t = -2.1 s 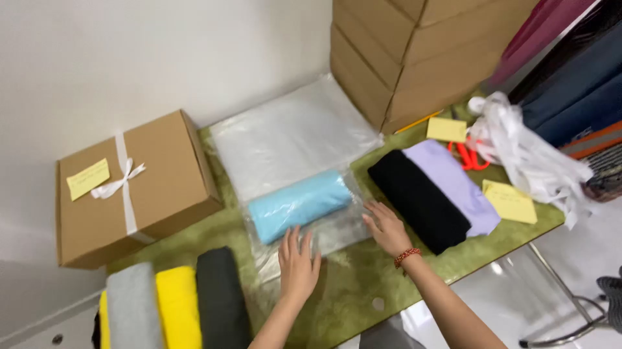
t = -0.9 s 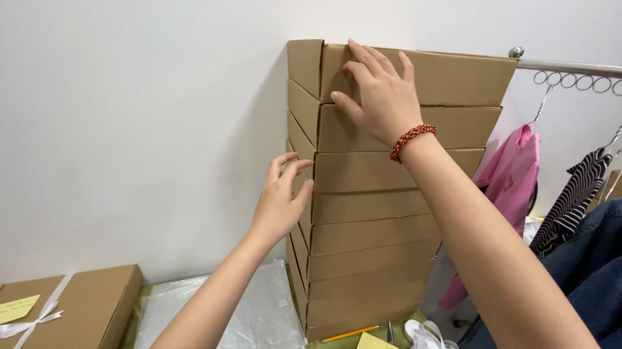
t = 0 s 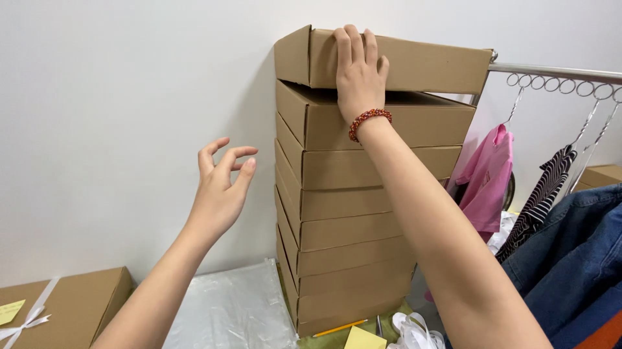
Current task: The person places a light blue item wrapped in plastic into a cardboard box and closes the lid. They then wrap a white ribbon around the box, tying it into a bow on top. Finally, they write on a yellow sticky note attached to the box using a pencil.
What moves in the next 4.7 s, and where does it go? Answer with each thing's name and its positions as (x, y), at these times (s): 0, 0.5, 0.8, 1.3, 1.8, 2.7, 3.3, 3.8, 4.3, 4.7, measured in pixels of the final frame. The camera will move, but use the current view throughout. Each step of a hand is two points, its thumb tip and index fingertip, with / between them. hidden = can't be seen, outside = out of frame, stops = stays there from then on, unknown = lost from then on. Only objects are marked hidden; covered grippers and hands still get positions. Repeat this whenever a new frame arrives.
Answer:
plain brown cardboard box: (381, 62) (348, 67) (215, 154) (77, 323) outside (143, 319) (133, 308) (136, 308) (139, 308) (144, 317)
left hand: (249, 161)/(257, 156) (168, 146)/(172, 131) outside/(46, 194) outside outside outside outside outside outside outside
right hand: (362, 79)/(338, 33) (285, 89)/(272, 87) (122, 237)/(127, 232) outside outside (158, 252)/(154, 221) outside outside outside outside

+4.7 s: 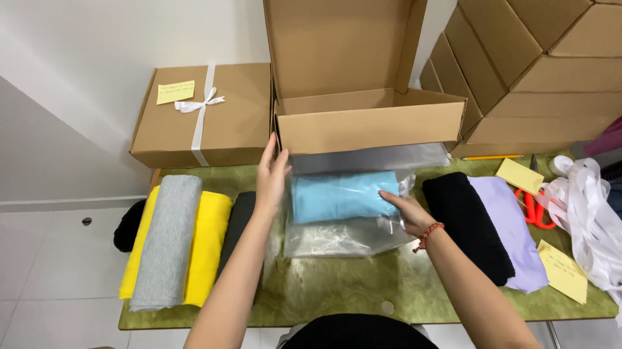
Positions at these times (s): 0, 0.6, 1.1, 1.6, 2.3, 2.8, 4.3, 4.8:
plain brown cardboard box: (356, 95) (349, 116) (348, 103) (350, 101) (350, 101) (347, 101) (356, 169) (356, 174)
light blue garment in plastic bag: (345, 198) (370, 214) (372, 163) (357, 138) (348, 150) (346, 150) hidden hidden
left hand: (285, 147)/(274, 132) (273, 194)/(282, 192) (294, 158)/(279, 159) (316, 144)/(308, 152) (307, 153)/(293, 151) (288, 150)/(286, 143) (295, 200)/(281, 198) (293, 195)/(285, 196)
right hand: (379, 191)/(384, 195) (418, 194)/(421, 185) (425, 146)/(415, 150) (385, 126)/(405, 134) (374, 145)/(376, 130) (402, 72)/(418, 55) (433, 232)/(429, 200) (422, 188)/(432, 186)

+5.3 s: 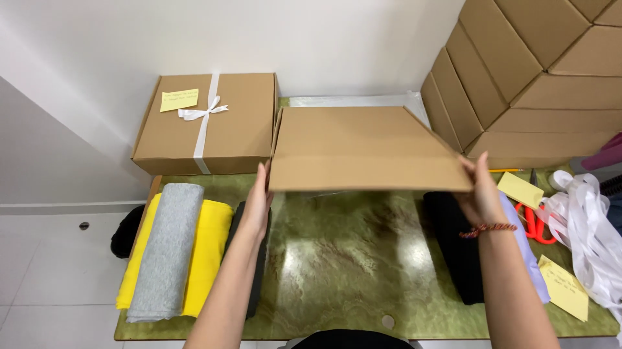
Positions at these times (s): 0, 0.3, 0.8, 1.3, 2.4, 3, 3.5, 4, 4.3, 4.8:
plain brown cardboard box: (358, 150) (370, 128) (363, 120) (361, 124) (344, 167) (350, 164) stops
long white ribbon: hidden hidden hidden hidden hidden hidden (566, 213) (581, 207) (537, 169) (418, 140)
left hand: (263, 155)/(272, 156) (251, 126)/(258, 125) (275, 119)/(259, 114) (284, 134)/(265, 122) (279, 206)/(267, 207) (421, 216)/(428, 209) (536, 223)/(549, 220) (551, 196)/(549, 200) (540, 153)/(538, 148) (423, 112)/(431, 112)
right hand: (485, 149)/(454, 153) (496, 110)/(460, 111) (458, 116)/(465, 100) (435, 134)/(456, 109) (408, 201)/(422, 200) (538, 235)/(530, 227) (567, 217)/(576, 211) (580, 217)/(567, 206) (555, 229)/(541, 223) (438, 245)/(427, 236)

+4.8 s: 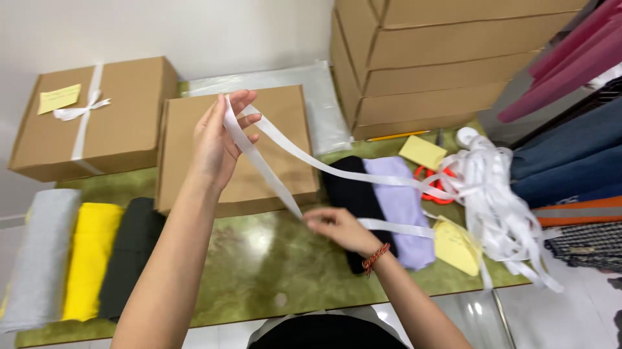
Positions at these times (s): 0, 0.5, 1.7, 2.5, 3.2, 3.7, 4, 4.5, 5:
plain brown cardboard box: (245, 150) (245, 150) (245, 150) (245, 150) (245, 150) (245, 150) (239, 147) (238, 153) (242, 132)
long white ribbon: (255, 121) (203, 112) (225, 123) (178, 176) (235, 159) (246, 147) (246, 150) (241, 143) (207, 213)
left hand: (221, 94)/(246, 91) (172, 157)/(201, 158) (150, 153)/(160, 157) (163, 176)/(168, 175) (163, 172)/(163, 172) (165, 151)/(170, 158) (165, 159)/(170, 163) (151, 154)/(161, 160) (148, 154)/(156, 158)
right hand: (310, 225)/(305, 217) (219, 103)/(240, 75) (303, 79)/(295, 77) (168, 159)/(174, 172) (304, 146)/(308, 147) (320, 133)/(321, 138) (319, 137)/(317, 144) (321, 143)/(319, 145) (313, 121)/(314, 121)

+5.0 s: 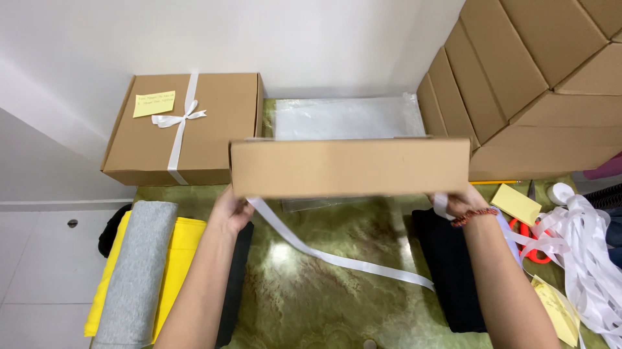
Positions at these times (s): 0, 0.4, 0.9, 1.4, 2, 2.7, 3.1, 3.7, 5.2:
plain brown cardboard box: (350, 167) (345, 115) (341, 110) (345, 106) stops
long white ribbon: (301, 244) (293, 191) (318, 147) (314, 150) (335, 155) (305, 185) (277, 195) (261, 195) (312, 153)
left hand: (242, 173)/(246, 177) (256, 141)/(260, 147) (311, 134)/(309, 137) (323, 150)/(319, 143) (365, 168)/(361, 159) (332, 196)/(322, 189) (272, 174)/(263, 180) (237, 166)/(254, 164) (317, 149)/(316, 151)
right hand: (429, 165)/(427, 165) (420, 141)/(415, 143) (375, 139)/(375, 144) (370, 129)/(370, 135) (394, 131)/(396, 139) (399, 127)/(401, 136) (403, 127)/(402, 135) (434, 128)/(423, 129) (385, 135)/(383, 139)

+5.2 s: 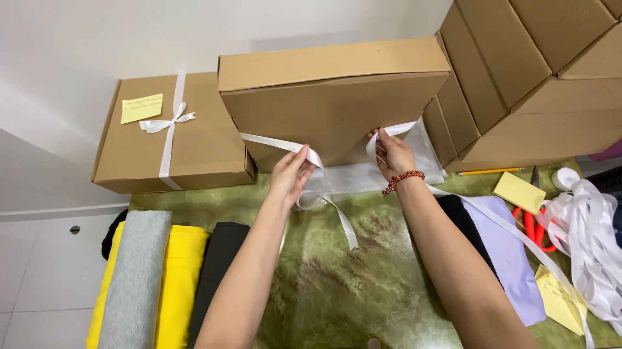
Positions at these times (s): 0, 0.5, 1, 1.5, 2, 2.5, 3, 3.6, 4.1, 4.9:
long white ribbon: (303, 150) (314, 148) (324, 153) (320, 144) (323, 150) (328, 170) (343, 174) (325, 166) (318, 179) (339, 164)
left hand: (307, 147)/(308, 149) (313, 140)/(313, 142) (336, 151)/(333, 156) (327, 143)/(329, 145) (332, 143)/(328, 148) (340, 180)/(339, 173) (368, 184)/(367, 178) (265, 144)/(277, 142) (312, 165)/(311, 166) (353, 168)/(345, 166)
right hand: (378, 127)/(376, 132) (348, 150)/(341, 155) (291, 180)/(293, 181) (317, 274)/(310, 257) (392, 128)/(375, 124) (376, 122)/(369, 124) (326, 163)/(329, 164) (328, 167)/(329, 165) (362, 122)/(352, 130) (341, 142)/(325, 149)

